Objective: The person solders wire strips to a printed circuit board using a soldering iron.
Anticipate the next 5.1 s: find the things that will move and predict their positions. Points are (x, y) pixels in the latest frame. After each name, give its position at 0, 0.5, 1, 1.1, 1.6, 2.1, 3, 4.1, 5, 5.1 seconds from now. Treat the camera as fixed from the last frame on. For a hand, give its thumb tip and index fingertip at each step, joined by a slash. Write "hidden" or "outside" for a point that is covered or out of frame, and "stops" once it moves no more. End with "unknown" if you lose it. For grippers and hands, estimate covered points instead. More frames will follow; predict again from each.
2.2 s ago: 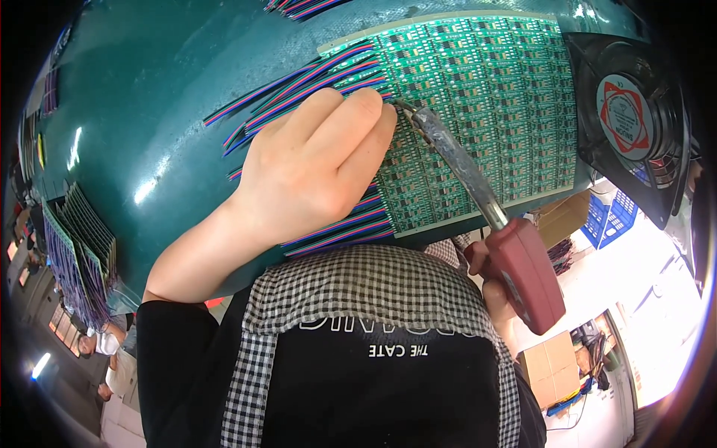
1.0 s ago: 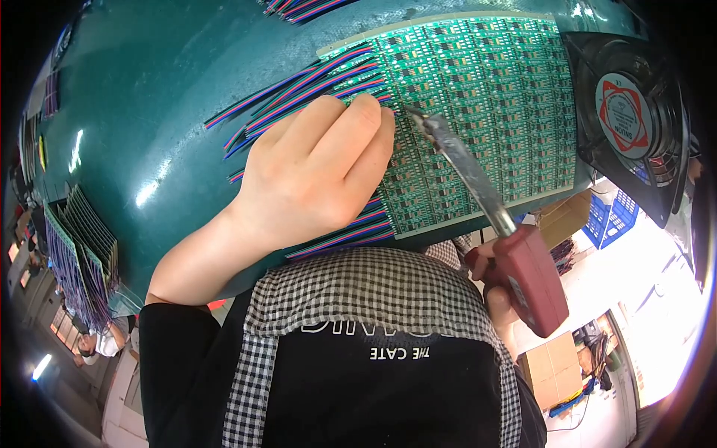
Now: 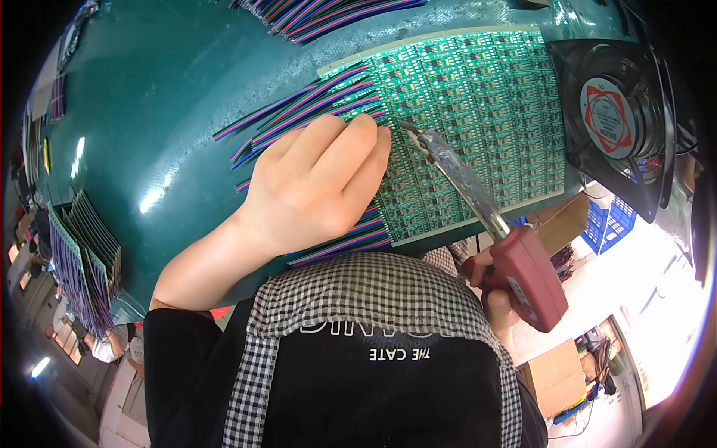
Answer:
red soldering gun: (502, 233) (527, 242) (645, 342) (658, 322) (636, 280) (569, 297) (518, 245) (547, 234) (499, 238) (496, 241)
multicolored wire strip: hidden hidden hidden hidden (402, 8) (393, 148) hidden hidden (374, 129) (375, 129)
left hand: (354, 162)/(379, 131) (362, 155)/(374, 133) (375, 131)/(400, 102) (373, 43)/(386, 10) (378, 5)/outside (369, 155)/(379, 136) (359, 182)/(383, 153) (350, 168)/(370, 141) (352, 168)/(373, 135) (354, 166)/(373, 134)
right hand: (484, 303)/(494, 239) (505, 312)/(499, 240) (594, 382)/(617, 304) (630, 329)/(639, 274) (612, 305)/(623, 278) (534, 336)/(540, 282) (486, 296)/(484, 253) (511, 301)/(506, 249) (463, 300)/(481, 245) (455, 298)/(479, 249)

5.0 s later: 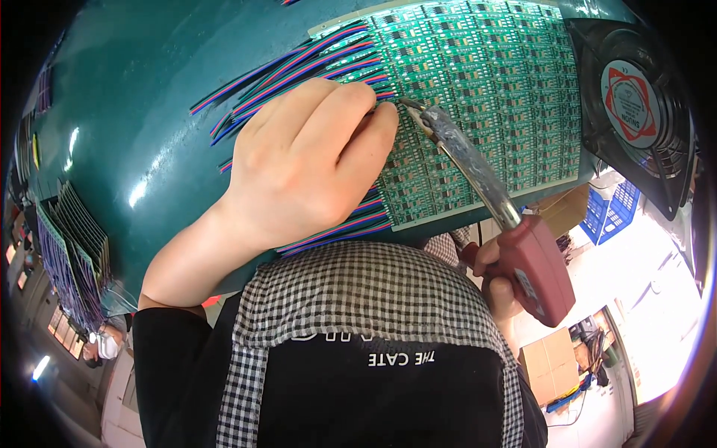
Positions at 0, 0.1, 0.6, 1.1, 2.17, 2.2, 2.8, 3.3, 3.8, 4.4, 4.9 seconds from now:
red soldering gun: (512, 224) (508, 226) (503, 231) (517, 235) (513, 228) (513, 228) (515, 230) (507, 229) (502, 230) (543, 228) (546, 241)
left hand: (356, 141)/(383, 103) (358, 138)/(382, 102) (355, 138)/(379, 104) (363, 134)/(381, 108) (366, 134)/(381, 116) (366, 135)/(380, 117) (375, 139)/(402, 121) (375, 138)/(401, 118) (379, 144)/(404, 123) (376, 149)/(384, 122) outside
right hand: (473, 289)/(492, 231) (464, 287)/(489, 235) (461, 289)/(488, 242) (477, 298)/(493, 242) (482, 296)/(502, 221) (482, 295)/(503, 219) (489, 295)/(510, 223) (469, 291)/(495, 236) (464, 290)/(500, 238) (516, 301)/(522, 228) (511, 299)/(527, 249)

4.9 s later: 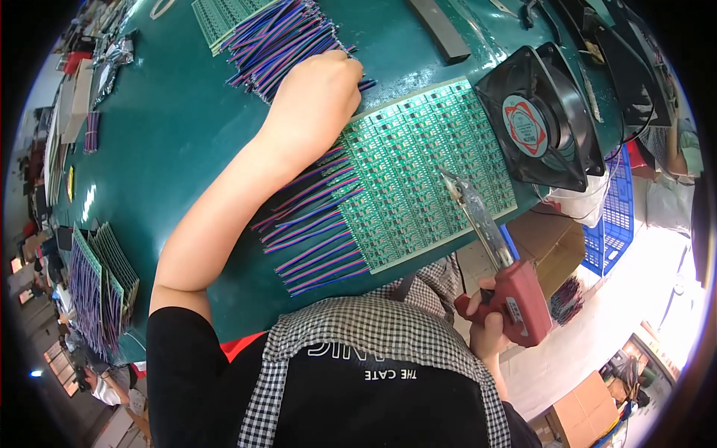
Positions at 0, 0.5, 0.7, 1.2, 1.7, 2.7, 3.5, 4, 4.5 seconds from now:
red soldering gun: (506, 265) (509, 266) (496, 261) (470, 264) (470, 267) (475, 270) stops
multicolored wire strip: (365, 85) (364, 147) (365, 203) (366, 189) (367, 189) hidden hidden hidden hidden
left hand: (351, 87)/(350, 78) (348, 160)/(347, 147) (353, 203)/(361, 194) (354, 216)/(363, 198) (357, 211)/(363, 196) (355, 219)/(365, 198) (356, 223)/(371, 194) (364, 213)/(368, 197) (362, 218)/(367, 200)
right hand: (485, 321)/(492, 277) (488, 324)/(487, 276) (484, 325)/(480, 274) (457, 322)/(469, 260) (448, 325)/(470, 273) (452, 328)/(473, 280) (454, 333)/(478, 284) stops

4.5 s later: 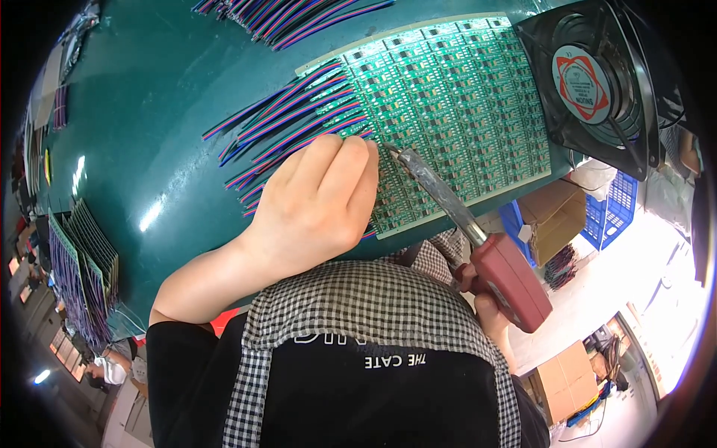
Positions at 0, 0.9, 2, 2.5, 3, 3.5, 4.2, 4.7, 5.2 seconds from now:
red soldering gun: (481, 241) (506, 239) (511, 242) (490, 241) (486, 241) (629, 326) (620, 309) (522, 255) (495, 248)
multicolored wire strip: (337, 20) (337, 20) (361, 151) (362, 146) (362, 147) hidden hidden hidden hidden
multicolored wire strip: hidden hidden hidden (362, 202) (362, 202) (362, 202) (380, 140) (374, 155) (364, 148)
left hand: (354, 172)/(360, 150) (346, 179)/(351, 156) (340, 169)/(356, 152) (329, 181)/(353, 149) (344, 167)/(348, 154) (331, 172)/(351, 147) (362, 157)/(366, 151) (353, 172)/(364, 152) (345, 176)/(355, 160)
right hand: (455, 304)/(484, 254) (485, 307)/(489, 241) (492, 328)/(486, 248) (473, 307)/(482, 242) (461, 303)/(481, 242) (579, 357)/(590, 277) (575, 352)/(583, 291) (501, 324)/(492, 253) (479, 315)/(485, 245)

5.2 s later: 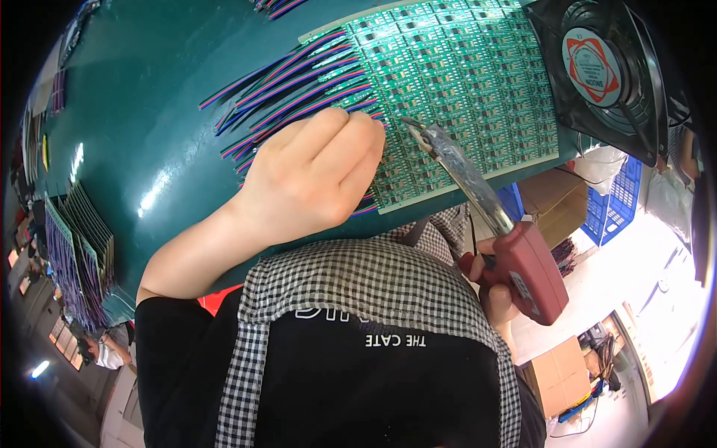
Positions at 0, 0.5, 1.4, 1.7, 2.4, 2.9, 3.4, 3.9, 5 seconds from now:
red soldering gun: (506, 230) (493, 226) (486, 229) (486, 232) (518, 221) (523, 226) (511, 232) (491, 234) (484, 238)
multicolored wire strip: hidden hidden hidden hidden hidden outside (391, 143) (382, 132) (383, 131)
left hand: (357, 145)/(370, 129) (353, 148)/(368, 128) (351, 150)/(367, 127) (353, 150)/(367, 130) (363, 158)/(385, 128) outside (366, 156)/(380, 140) (360, 164)/(381, 140) (364, 153)/(371, 144)
right hand: (490, 297)/(495, 227) (464, 290)/(489, 231) (457, 289)/(489, 241) (455, 291)/(487, 243) (502, 286)/(500, 225) (505, 289)/(506, 235) (492, 299)/(489, 235) (465, 295)/(489, 247) (459, 298)/(492, 249)

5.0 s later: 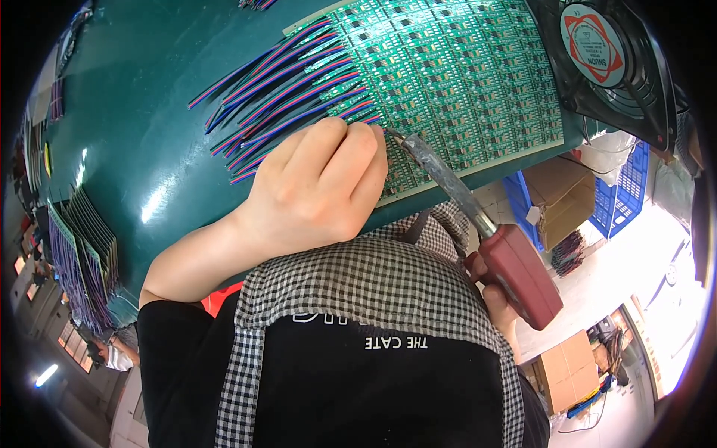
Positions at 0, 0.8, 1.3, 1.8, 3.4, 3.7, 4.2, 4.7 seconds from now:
red soldering gun: (488, 231) (490, 229) (522, 244) (666, 303) (568, 269) (523, 257) (505, 248) (499, 242)
multicolored wire strip: hidden hidden hidden outside hidden (378, 133) stops
left hand: (356, 145)/(363, 135) (356, 152)/(376, 133) (355, 164)/(362, 140) outside (371, 160)/(386, 138) (358, 163)/(369, 145) (353, 176)/(376, 140) (363, 155)/(369, 149)
right hand: (464, 294)/(497, 242) (460, 292)/(494, 239) (488, 289)/(494, 253) (624, 332)/(635, 266) (538, 322)/(537, 259) (496, 307)/(492, 261) (492, 304)/(484, 265) (468, 307)/(492, 252)

